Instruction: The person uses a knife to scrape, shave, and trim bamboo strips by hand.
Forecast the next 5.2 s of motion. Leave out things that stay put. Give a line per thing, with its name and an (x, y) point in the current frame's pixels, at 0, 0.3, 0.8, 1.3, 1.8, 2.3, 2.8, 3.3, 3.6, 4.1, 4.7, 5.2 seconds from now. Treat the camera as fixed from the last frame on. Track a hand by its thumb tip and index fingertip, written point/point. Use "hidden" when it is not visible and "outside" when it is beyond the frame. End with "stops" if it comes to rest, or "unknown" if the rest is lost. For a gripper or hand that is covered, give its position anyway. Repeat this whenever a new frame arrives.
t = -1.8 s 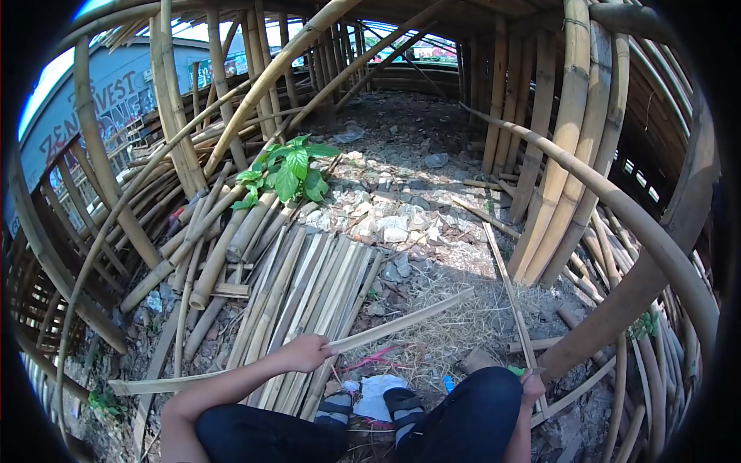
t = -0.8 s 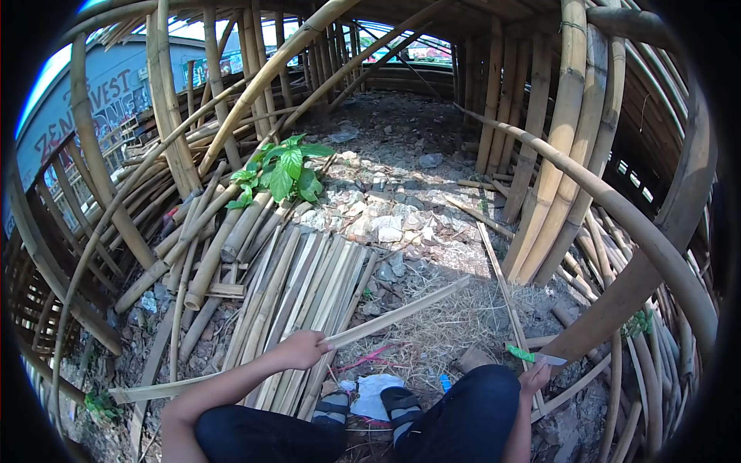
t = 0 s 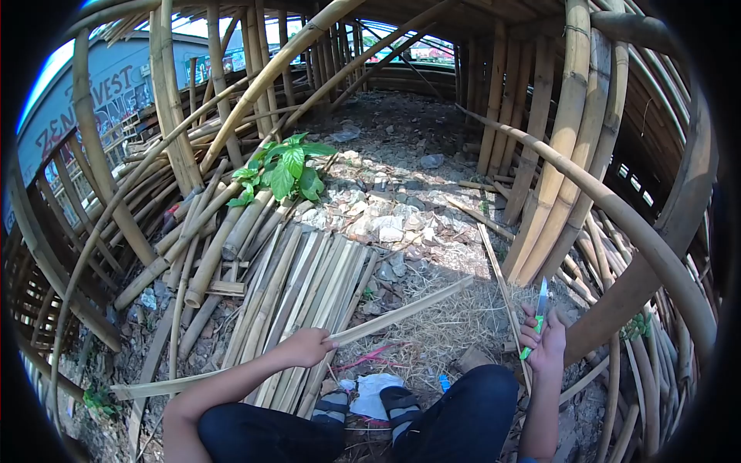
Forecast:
long pale bamboo strip: (344, 338) (345, 324) (351, 265) (357, 288) (356, 291) (361, 285) (364, 283) (365, 282) (365, 282) (365, 282) (366, 279) (379, 276)
green-handled knife: (538, 321) (531, 271) (446, 272) (465, 265) (462, 266) (436, 279) (417, 283) (411, 286) (407, 286) (405, 286) (403, 289) (385, 297)
left hand: (339, 343)/(323, 347) (338, 331)/(323, 338) (338, 274)/(332, 292) (347, 296)/(342, 315) (345, 299)/(340, 318) (350, 293)/(345, 315) (353, 293)/(349, 315) (356, 291)/(350, 314) (355, 291)/(350, 314) (356, 292)/(350, 314) (356, 290)/(351, 312) (364, 299)/(358, 311)
right hand: (551, 308)/(533, 306) (544, 253)/(524, 270) (446, 267)/(432, 283) (467, 255)/(453, 269) (464, 256)/(451, 273) (435, 272)/(424, 287) (415, 281)/(406, 299) (409, 282)/(399, 300) (404, 285)/(397, 303) (403, 285)/(396, 304) (401, 286)/(392, 303) (381, 292)/(385, 318)

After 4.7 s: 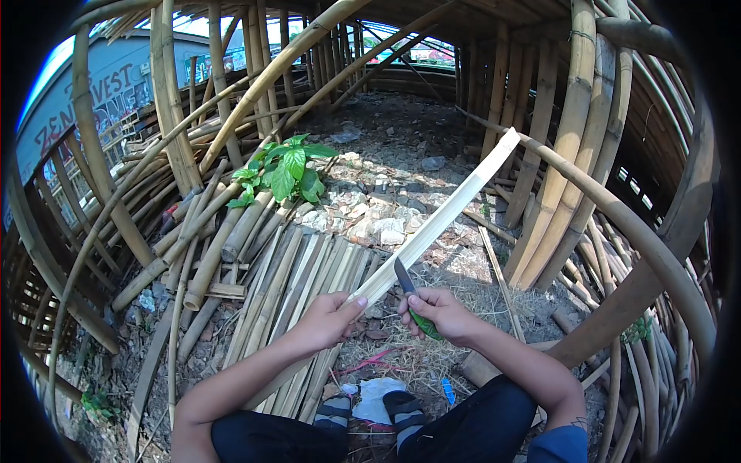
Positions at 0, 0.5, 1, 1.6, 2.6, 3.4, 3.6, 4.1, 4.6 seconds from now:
long pale bamboo strip: (375, 287) (389, 284) (397, 285) (412, 266) (392, 292) (398, 278) (401, 273) (382, 291) (379, 290)
green-handled knife: (412, 296) (394, 305) (390, 309) (421, 287) (422, 294) (403, 300) (410, 298) (436, 279) (465, 267)
left hand: (365, 298)/(360, 320) (373, 307)/(367, 319) (381, 311)/(380, 313) (384, 311)/(383, 316) (374, 319)/(370, 324) (371, 317)/(371, 321) (369, 314)/(368, 320) (363, 316)/(364, 321) (362, 318)/(360, 324)
right hand: (411, 293)/(401, 310) (391, 300)/(394, 326) (387, 307)/(398, 335) (417, 287)/(423, 316) (420, 294)/(425, 322) (404, 300)/(407, 324) (410, 294)/(413, 318) (438, 272)/(435, 293) (450, 271)/(456, 281)

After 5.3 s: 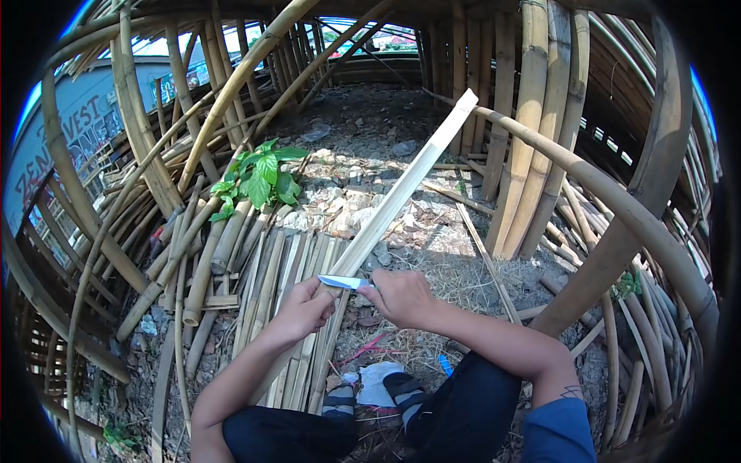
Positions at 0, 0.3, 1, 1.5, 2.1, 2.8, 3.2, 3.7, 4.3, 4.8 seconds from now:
long pale bamboo strip: (348, 264) (346, 262) (348, 272) (353, 261) (354, 255) (361, 260) (353, 277) (349, 277) (346, 285) (344, 292)
green-handled knife: (362, 285) (357, 282) (395, 244) (361, 279) (362, 272) (376, 274) (413, 233) (422, 220) (416, 244) (445, 216)
left hand: (336, 292)/(337, 295) (335, 289)/(337, 294) (338, 297)/(336, 302) (337, 295)/(341, 299) (338, 290)/(340, 294) (341, 300)/(340, 305) (341, 304)/(341, 308) (335, 308)/(336, 311) (327, 318)/(329, 322) (325, 324)/(325, 328)
right hand: (360, 289)/(381, 288) (352, 288)/(374, 284) (390, 246)/(407, 253) (357, 285)/(379, 280) (356, 281)/(381, 273) (373, 276)/(393, 276) (413, 236)/(428, 241) (419, 229)/(434, 235) (413, 247)/(429, 247) (442, 219)/(454, 227)

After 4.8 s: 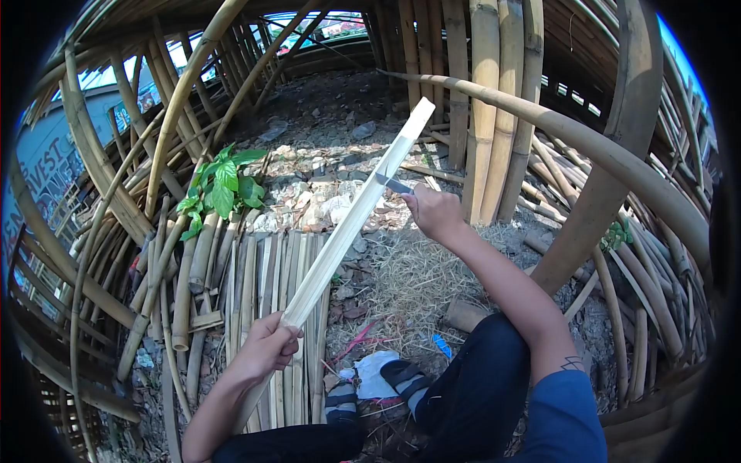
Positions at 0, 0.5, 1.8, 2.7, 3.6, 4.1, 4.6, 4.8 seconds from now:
long pale bamboo strip: (309, 293) (311, 300) (322, 306) (323, 315) (312, 308) (314, 303) (314, 286) (325, 274)
green-handled knife: (408, 191) (438, 192) (410, 228) (446, 201) (447, 203) (413, 235) (363, 280) (342, 294)
left hand: (296, 330)/(298, 335) (293, 328)/(294, 344) (300, 339)/(297, 360) (291, 352)/(286, 374) (281, 344)/(274, 365) (294, 332)/(292, 347) (300, 315)/(299, 330) (309, 309)/(312, 323)
right hand: (405, 195)/(420, 201) (441, 184)/(442, 203) (411, 229)/(418, 249) (446, 201)/(448, 220) (448, 208)/(452, 218) (382, 281)/(388, 273) (367, 288)/(373, 286) (345, 297)/(354, 312)

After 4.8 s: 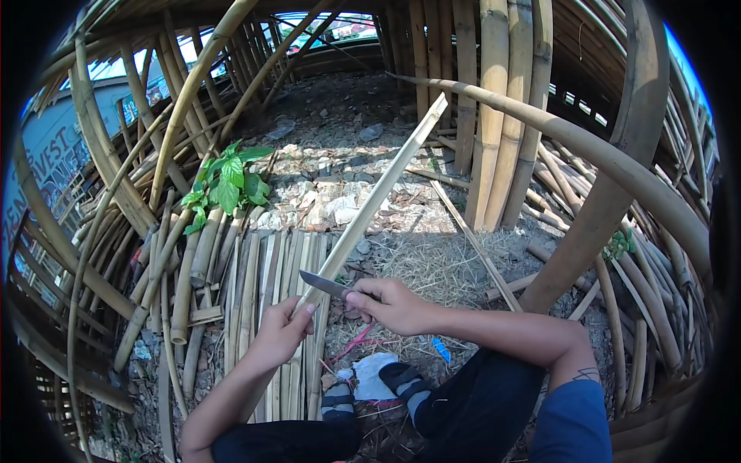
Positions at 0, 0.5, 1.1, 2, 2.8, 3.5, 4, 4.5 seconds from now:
long pale bamboo strip: (329, 271) (344, 286) (338, 274) (343, 276) (333, 268) (324, 274) (324, 283) (334, 270)
green-handled knife: (345, 292) (332, 306) (346, 285) (355, 291) (351, 284) (366, 259) (429, 196) (352, 291)
left hand: (311, 306)/(313, 320) (325, 315)/(324, 329) (318, 309)/(311, 325) (323, 313)/(317, 324) (317, 308)/(306, 304) (314, 306)/(301, 313) (313, 312)/(301, 314) (318, 299)/(306, 310)
right hand: (348, 294)/(356, 311) (329, 308)/(345, 329) (338, 287)/(367, 312) (345, 299)/(377, 303) (337, 291)/(369, 296) (354, 266)/(386, 271) (436, 196)/(448, 230) (349, 299)/(373, 292)

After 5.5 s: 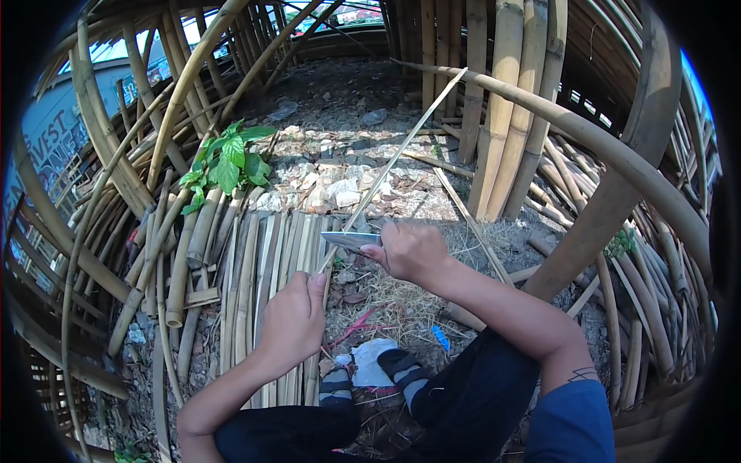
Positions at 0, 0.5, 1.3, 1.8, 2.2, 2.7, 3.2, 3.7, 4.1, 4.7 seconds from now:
long pale bamboo strip: (332, 251) (348, 262) (343, 261) (352, 287) (351, 275) (346, 275) (364, 294) (359, 285) (353, 284) (361, 292)
green-handled knife: (373, 241) (373, 247) (408, 198) (470, 179) (396, 223) (405, 207) (462, 194) (448, 199) (423, 221) (463, 192)
left hand: (320, 276)/(308, 296) (333, 286)/(319, 303) (326, 289)/(315, 307) (331, 314)/(317, 330) (331, 303)/(317, 321) (324, 306)/(311, 323) (335, 327)/(320, 341) (325, 321)/(317, 338) (322, 316)/(314, 337) (327, 323)/(320, 345)
right hand: (363, 247)/(395, 242) (378, 244)/(401, 253) (406, 201)/(424, 211) (471, 183)/(480, 205) (401, 229)/(419, 244) (406, 215)/(423, 229) (464, 201)/(472, 221) (451, 201)/(462, 220) (428, 222)/(437, 234) (468, 194)/(476, 214)

